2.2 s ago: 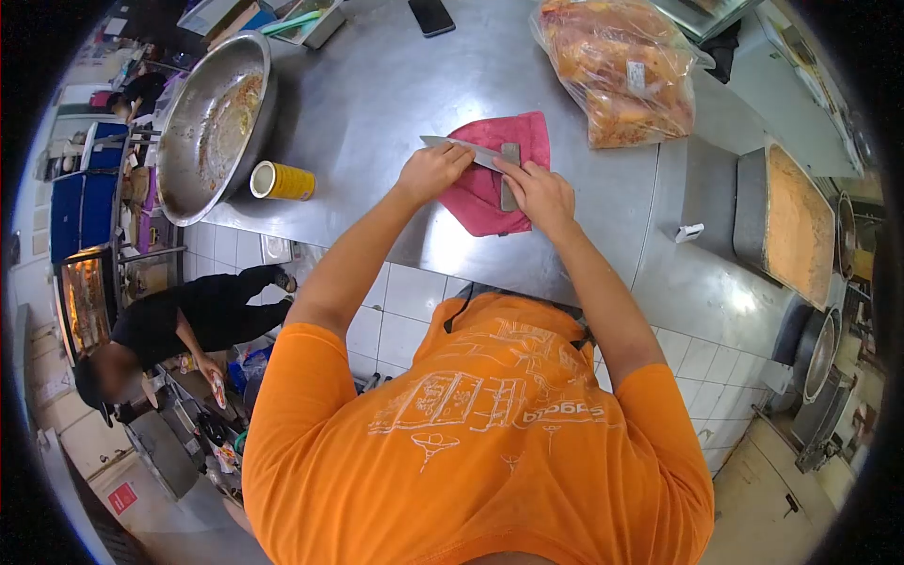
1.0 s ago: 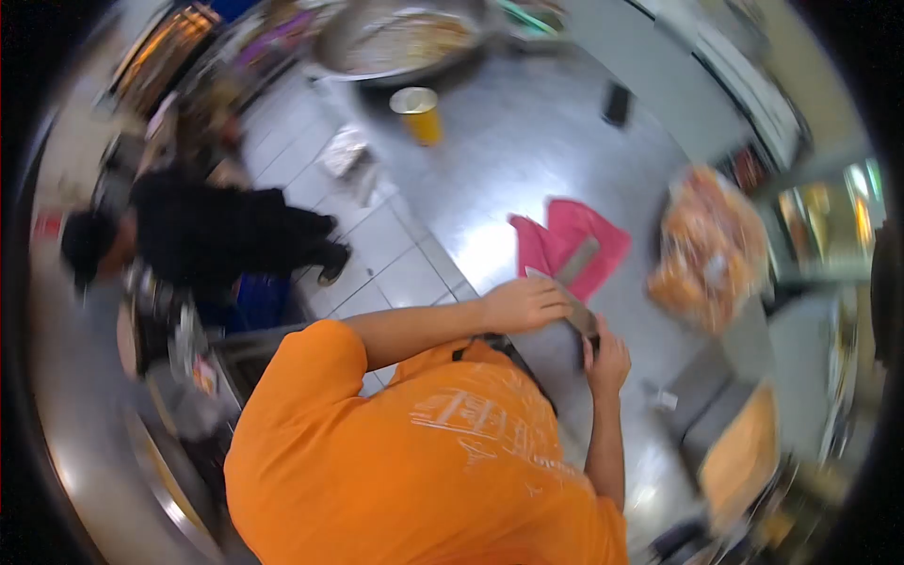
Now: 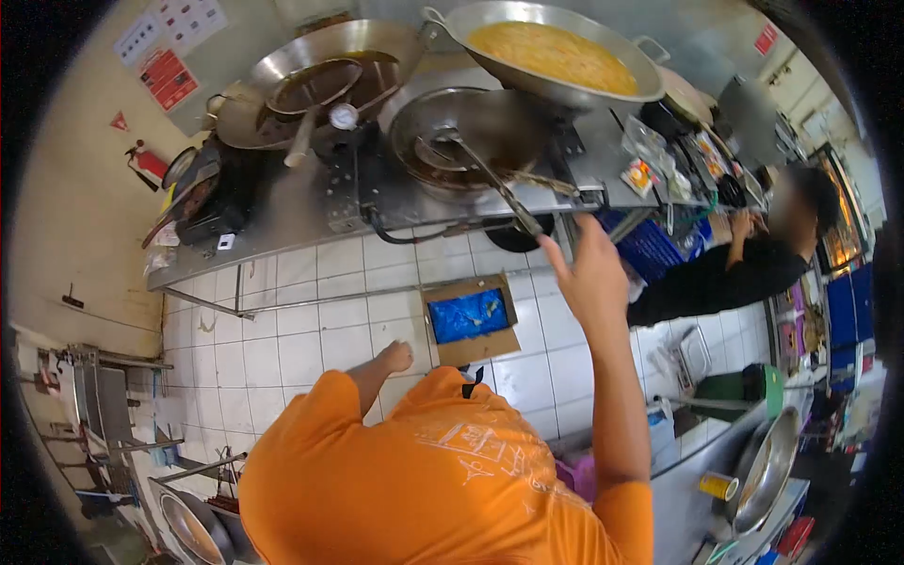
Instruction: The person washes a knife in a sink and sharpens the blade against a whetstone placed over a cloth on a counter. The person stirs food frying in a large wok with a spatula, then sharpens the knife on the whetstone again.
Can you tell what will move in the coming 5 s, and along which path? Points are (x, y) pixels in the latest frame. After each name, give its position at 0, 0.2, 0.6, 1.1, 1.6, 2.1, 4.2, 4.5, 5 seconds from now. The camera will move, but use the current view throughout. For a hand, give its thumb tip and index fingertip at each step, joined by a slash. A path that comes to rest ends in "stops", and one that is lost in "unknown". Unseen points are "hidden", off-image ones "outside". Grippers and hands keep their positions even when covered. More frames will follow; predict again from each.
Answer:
long metal spatula: (487, 177) (479, 160) (543, 110) (639, 56) (594, 64) (577, 47) (593, 57) (576, 46) (647, 29)
left hand: (410, 357)/(406, 357) (371, 364)/(370, 366) (396, 374)/(394, 373) (413, 363)/(409, 365) (398, 390)/(394, 388) (463, 420)/(459, 421) (445, 425)/(435, 421) (477, 438)/(466, 435) (451, 388)/(443, 385)
right hand: (542, 241)/(580, 222) (510, 200)/(512, 185) (625, 213)/(623, 177) (710, 73)/(691, 58) (612, 74)/(605, 66) (603, 53)/(594, 49) (611, 66)/(606, 66) (599, 46)/(589, 43) (675, 31)/(667, 26)

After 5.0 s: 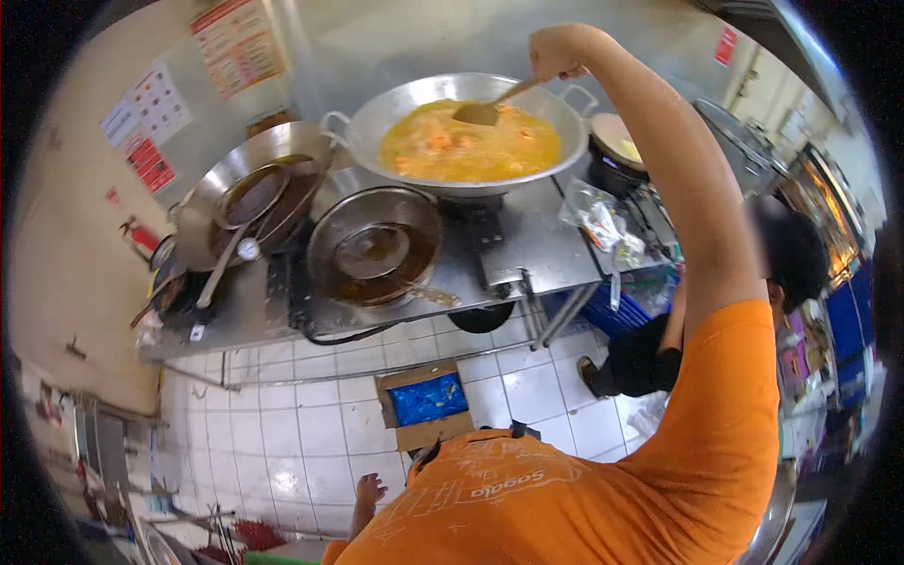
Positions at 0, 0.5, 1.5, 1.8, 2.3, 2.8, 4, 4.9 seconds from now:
long metal spatula: (513, 92) (495, 127) (457, 131) (451, 132) (436, 121) (408, 192) (373, 293) (373, 293)
left hand: (383, 475)/(380, 471) (348, 451)/(350, 448) (308, 467)/(315, 468) (318, 461)/(322, 462) (342, 430)/(346, 430) (361, 428)/(365, 428) (342, 476)/(344, 478) (571, 409)/(582, 386)
right hand: (549, 81)/(543, 76) (538, 100)/(537, 79) (476, 137)/(477, 133) (460, 132)/(458, 126) (446, 121)/(446, 107) (419, 257)/(425, 249) (400, 416)/(407, 410) (514, 488)/(522, 490)

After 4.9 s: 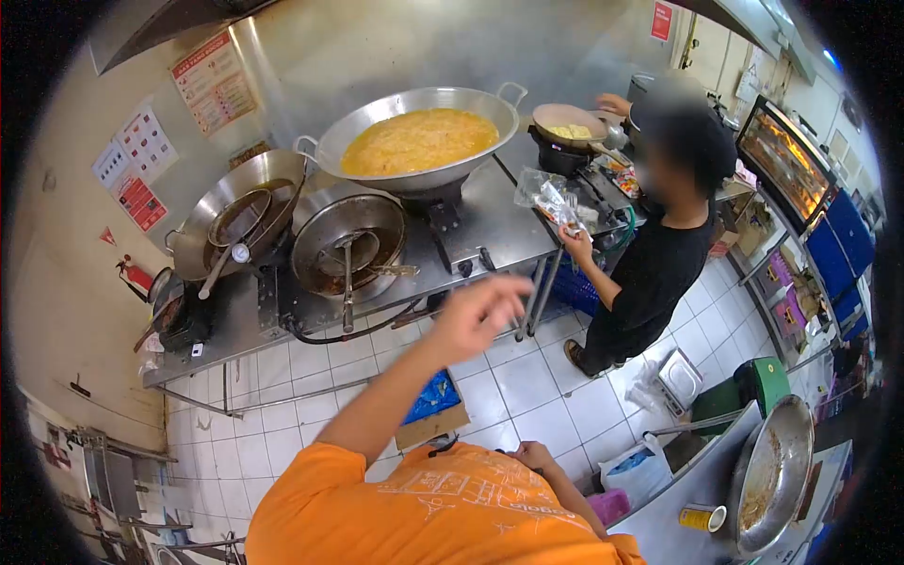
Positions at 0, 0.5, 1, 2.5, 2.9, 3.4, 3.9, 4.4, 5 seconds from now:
left hand: (504, 315)/(513, 297) (371, 456)/(364, 455) (426, 394)/(425, 398) outside outside outside outside outside outside
right hand: (505, 457)/(515, 459) (485, 479)/(492, 484) (449, 478)/(456, 485) outside outside outside outside outside outside

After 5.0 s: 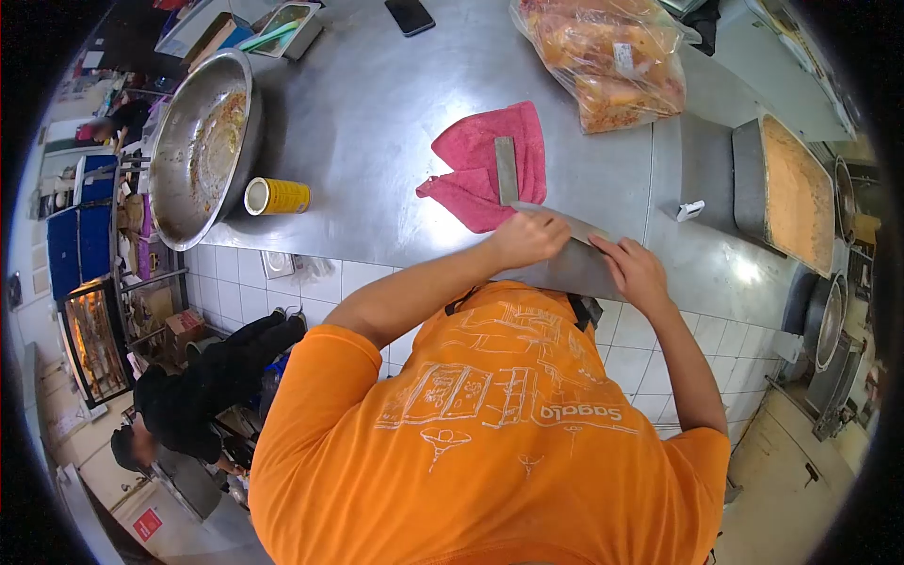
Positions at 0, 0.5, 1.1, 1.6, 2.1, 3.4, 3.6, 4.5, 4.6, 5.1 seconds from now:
kitchen knife with black handle: (579, 230) (495, 146) (526, 190) (596, 242) (488, 151) (523, 155) (516, 153) (576, 219) (603, 235) (509, 164)
left hand: (552, 239)/(556, 232) (464, 156)/(472, 147) (497, 201)/(502, 192) (565, 247)/(570, 241) (456, 161)/(459, 153) (484, 166)/(493, 153) (473, 167)/(484, 151) (550, 232)/(556, 217) (572, 246)/(579, 232) (479, 178)/(478, 169)
right hand: (610, 259)/(595, 237) (524, 172)/(510, 153) (555, 214)/(540, 196) (626, 269)/(613, 250) (516, 170)/(499, 156) (543, 178)/(528, 163) (533, 172)/(519, 157) (602, 236)/(589, 216) (624, 253)/(612, 233) (533, 175)/(519, 159)

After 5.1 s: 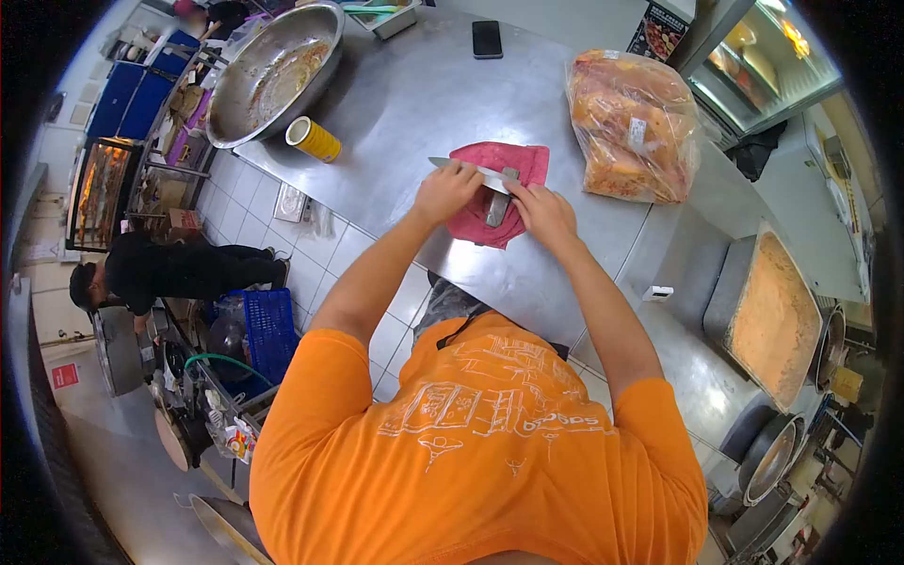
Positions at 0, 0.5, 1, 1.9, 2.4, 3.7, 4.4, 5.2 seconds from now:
kitchen knife with black handle: (492, 178) (529, 224) (562, 273) (490, 203) (485, 199) (495, 196) (544, 233) (500, 198)
left hand: (473, 189)/(475, 182) (509, 226)/(508, 220) (538, 265)/(540, 260) (471, 191)/(475, 187) (465, 190)/(470, 182) (476, 175)/(482, 173) (534, 214)/(538, 212) (482, 180)/(489, 175)
right hand: (519, 204)/(511, 186) (550, 252)/(546, 232) (577, 297)/(576, 281) (505, 210)/(513, 209) (496, 207)/(506, 205) (501, 202)/(512, 201) (552, 246)/(563, 253) (505, 205)/(517, 207)

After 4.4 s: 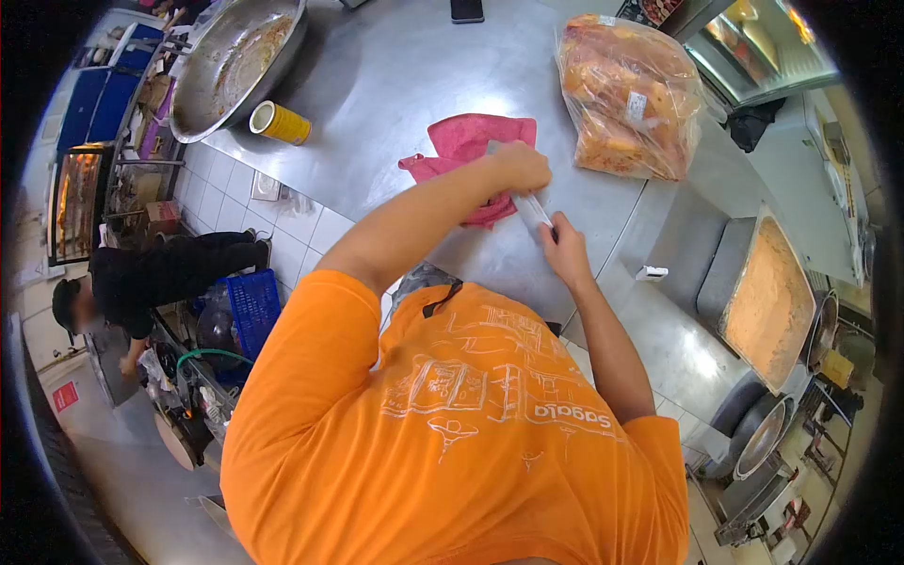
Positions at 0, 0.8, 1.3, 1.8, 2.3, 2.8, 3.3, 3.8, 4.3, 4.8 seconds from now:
kitchen knife with black handle: (533, 212) (484, 175) (569, 230) (485, 173) (492, 169) (502, 179) (550, 192) (478, 163) (523, 195) (504, 182)
left hand: (522, 191)/(526, 189) (464, 156)/(472, 150) (548, 207)/(555, 201) (468, 153)/(477, 145) (484, 203)/(496, 174) (486, 203)/(504, 177) (532, 230)/(553, 201) (458, 187)/(477, 162) (505, 221)/(525, 195) (488, 211)/(506, 182)
right hand: (542, 226)/(553, 232) (490, 182)/(503, 184) (571, 241)/(584, 246) (493, 182)/(508, 184) (502, 185)/(519, 185) (511, 194)/(528, 193) (561, 219)/(578, 220) (488, 176)/(505, 175) (533, 210)/(551, 209) (518, 201)/(535, 202)

